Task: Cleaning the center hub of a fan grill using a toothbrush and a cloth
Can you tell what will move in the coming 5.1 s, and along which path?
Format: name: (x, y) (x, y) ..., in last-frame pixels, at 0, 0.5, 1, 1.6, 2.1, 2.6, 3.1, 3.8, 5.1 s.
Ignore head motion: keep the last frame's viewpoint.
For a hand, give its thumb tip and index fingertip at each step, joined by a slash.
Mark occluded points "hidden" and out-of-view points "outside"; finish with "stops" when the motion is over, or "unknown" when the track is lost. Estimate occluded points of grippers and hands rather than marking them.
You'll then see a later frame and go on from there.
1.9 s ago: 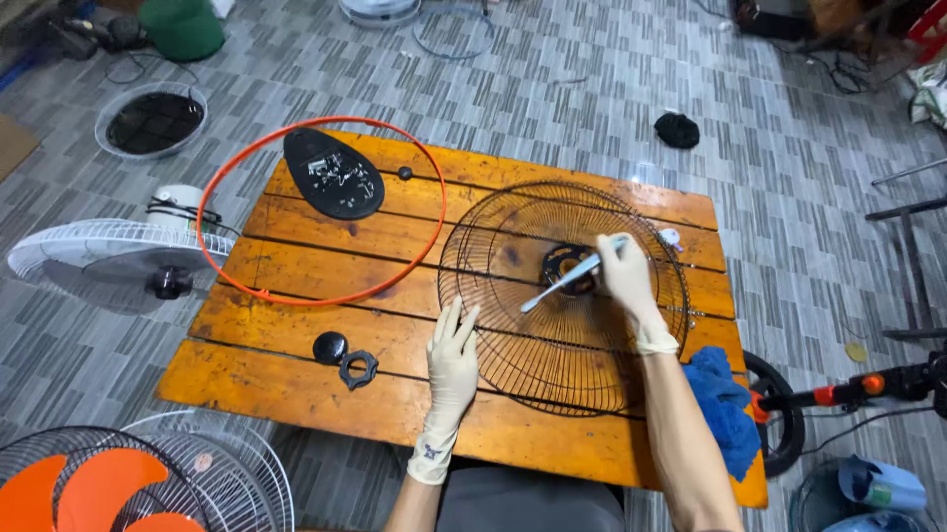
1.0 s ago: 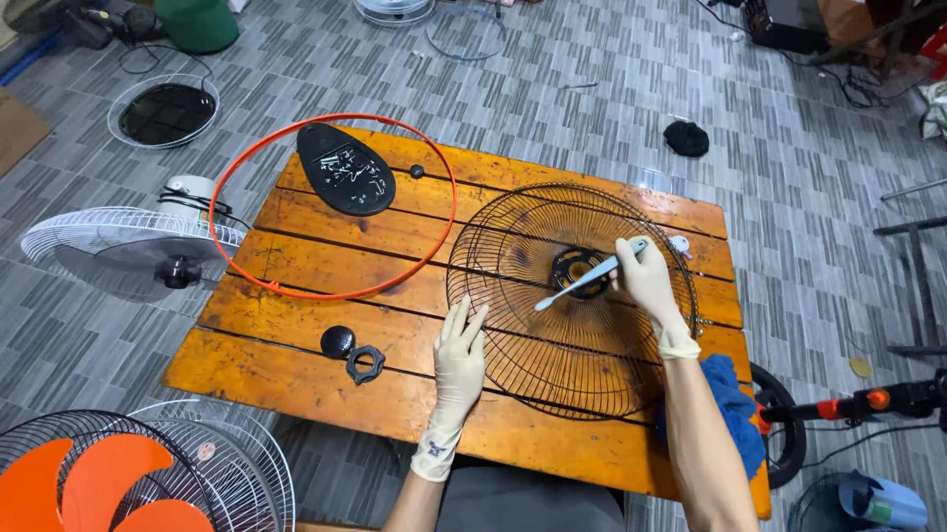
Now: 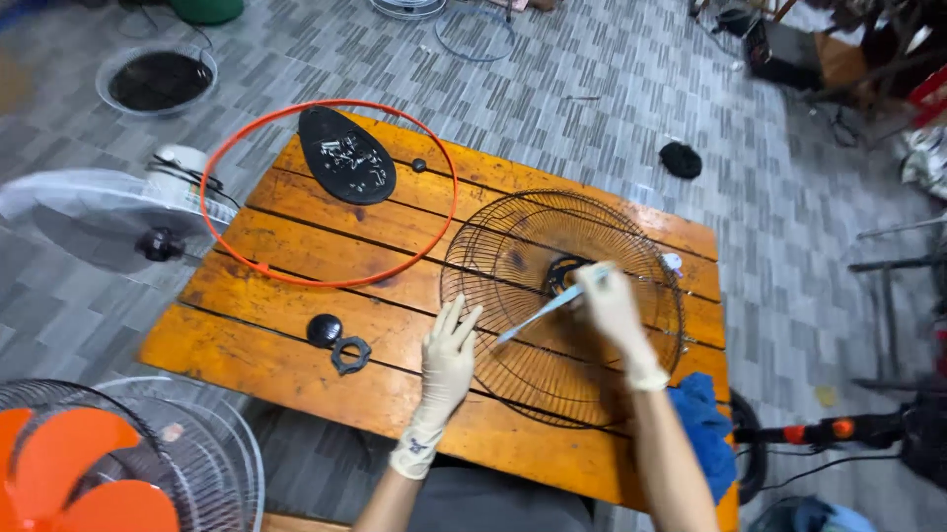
light blue toothbrush: (553, 304) (566, 303) (546, 312) (562, 303) (560, 298) (583, 294) (545, 313) (587, 291) (567, 302)
right hand: (581, 271)/(579, 284) (593, 267)/(593, 276) (570, 275)/(572, 289) (590, 272)/(589, 285) (583, 262)/(586, 272) (610, 255)/(611, 270) (568, 275)/(571, 290) (613, 254)/(615, 268) (594, 263)/(593, 277)

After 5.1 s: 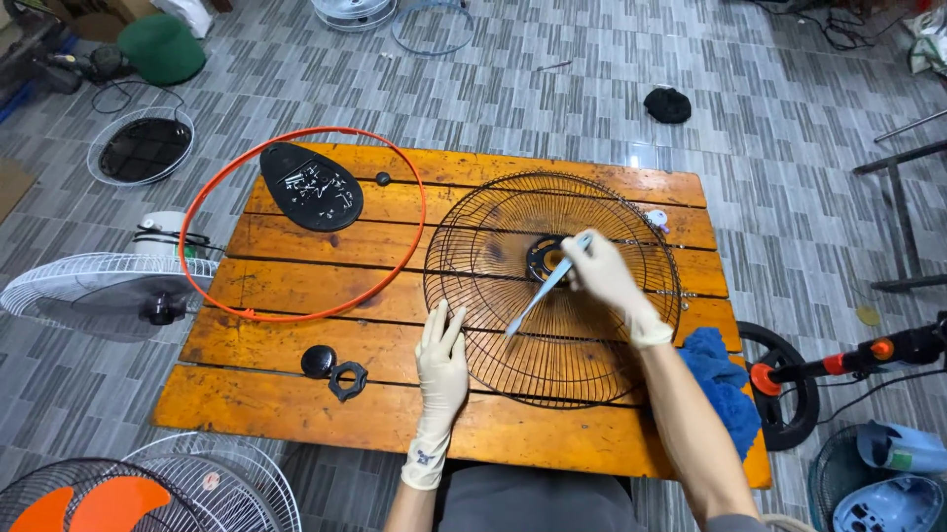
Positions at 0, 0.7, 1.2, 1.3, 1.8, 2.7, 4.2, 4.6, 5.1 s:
light blue toothbrush: (547, 285) (541, 297) (550, 305) (570, 280) (553, 297) (560, 297) (557, 316) (593, 292) (550, 400)
left hand: (460, 337)/(465, 311) (461, 336)/(467, 310) (461, 336)/(467, 310) (460, 335)/(467, 310) (460, 336)/(466, 310) (461, 336)/(466, 311) (503, 358)/(487, 314) stops
right hand: (565, 241)/(569, 254) (558, 251)/(564, 263) (567, 260)/(569, 271) (591, 237)/(592, 252) (562, 253)/(573, 261) (582, 252)/(585, 266) (575, 278)/(582, 290) (625, 261)/(626, 274) (575, 436)/(573, 424)

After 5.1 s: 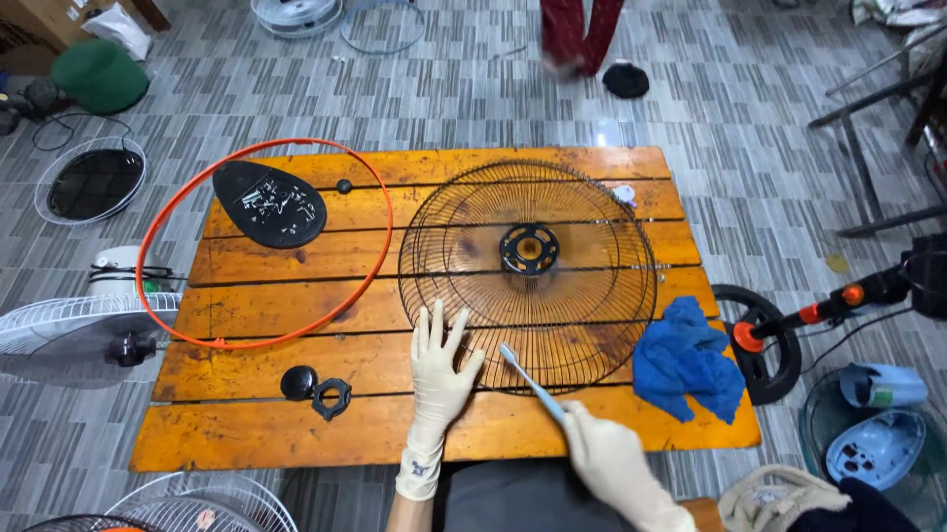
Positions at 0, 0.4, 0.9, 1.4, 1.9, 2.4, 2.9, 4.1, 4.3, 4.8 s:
light blue toothbrush: (539, 390) (508, 414) (500, 387) (506, 376) (504, 421) (534, 378) (526, 386) (558, 337) (594, 309) (581, 319)
right hand: (567, 423)/(564, 410) (510, 430)/(513, 454) (499, 399)/(503, 426) (491, 388)/(501, 416) (497, 446)/(518, 490) (539, 397)/(547, 426) (529, 409)/(533, 438) (566, 352)/(566, 366) (607, 316)/(620, 347) (597, 329)/(608, 343)

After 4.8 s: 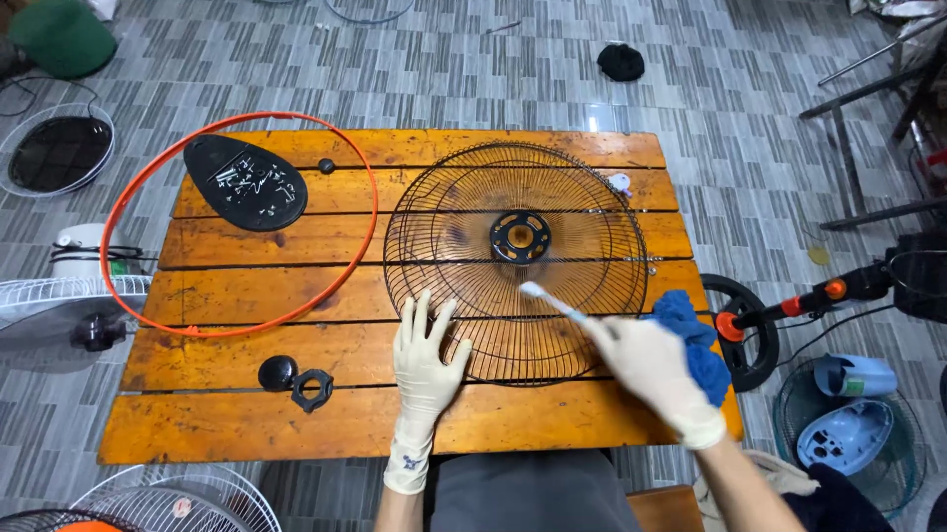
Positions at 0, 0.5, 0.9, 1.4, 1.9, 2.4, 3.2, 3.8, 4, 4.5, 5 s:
light blue toothbrush: (571, 313) (558, 317) (564, 316) (615, 288) (595, 300) (607, 284) (574, 284) (582, 278) (610, 274) (574, 269) (604, 272)
left hand: (469, 340)/(455, 304) (470, 342)/(455, 305) (466, 340)/(453, 302) (552, 344)/(532, 307) (548, 342)/(533, 308) stops
right hand: (587, 324)/(597, 338) (572, 326)/(573, 331) (576, 325)/(577, 324) (634, 296)/(645, 305) (617, 306)/(621, 312) (618, 287)/(625, 298) (587, 282)/(602, 289) (597, 273)/(612, 283) (627, 267)/(641, 279) (583, 271)/(598, 279) (627, 265)/(639, 277)

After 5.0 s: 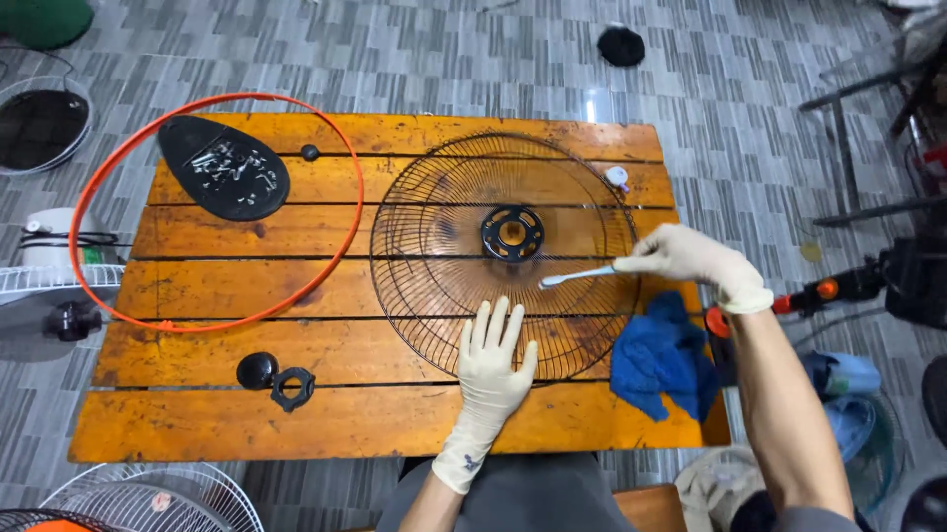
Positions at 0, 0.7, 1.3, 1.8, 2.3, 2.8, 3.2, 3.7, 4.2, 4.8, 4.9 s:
light blue toothbrush: (598, 272) (567, 297) (558, 307) (554, 308) (537, 300) (534, 296) (565, 312) (565, 317) (554, 314) (537, 310) (533, 312)
right hand: (621, 266)/(634, 277) (577, 296)/(609, 319) (572, 306)/(597, 334) (568, 307)/(595, 331) (546, 303)/(574, 327) (543, 300)/(571, 325) (583, 316)/(607, 341) (588, 322)/(605, 341) (571, 322)/(594, 343) (555, 319)/(575, 336) (549, 323)/(566, 338)

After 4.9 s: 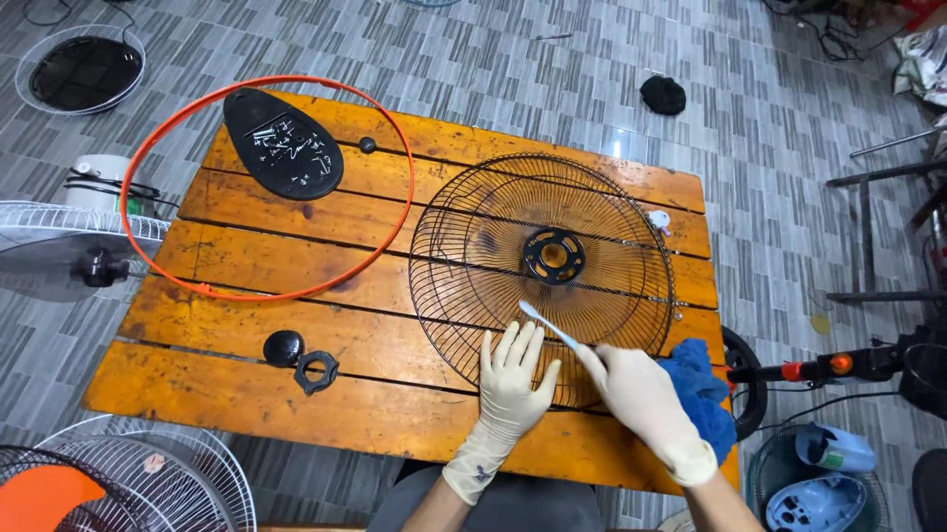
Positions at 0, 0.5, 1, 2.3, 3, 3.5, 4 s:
light blue toothbrush: (564, 337) (540, 323) (540, 310) (523, 279) (528, 308) (528, 312) (528, 319)
left hand: (558, 358)/(543, 330) (556, 360)/(543, 332) (555, 358)/(542, 331) (542, 356)/(512, 314) (524, 338)/(513, 311) (524, 340)/(508, 306) (524, 340)/(506, 304)
right hand: (581, 351)/(592, 368) (553, 332)/(568, 356) (552, 318)/(566, 346) (536, 312)/(531, 279) (541, 339)/(531, 309) (541, 344)/(534, 320) (537, 359)/(536, 320)

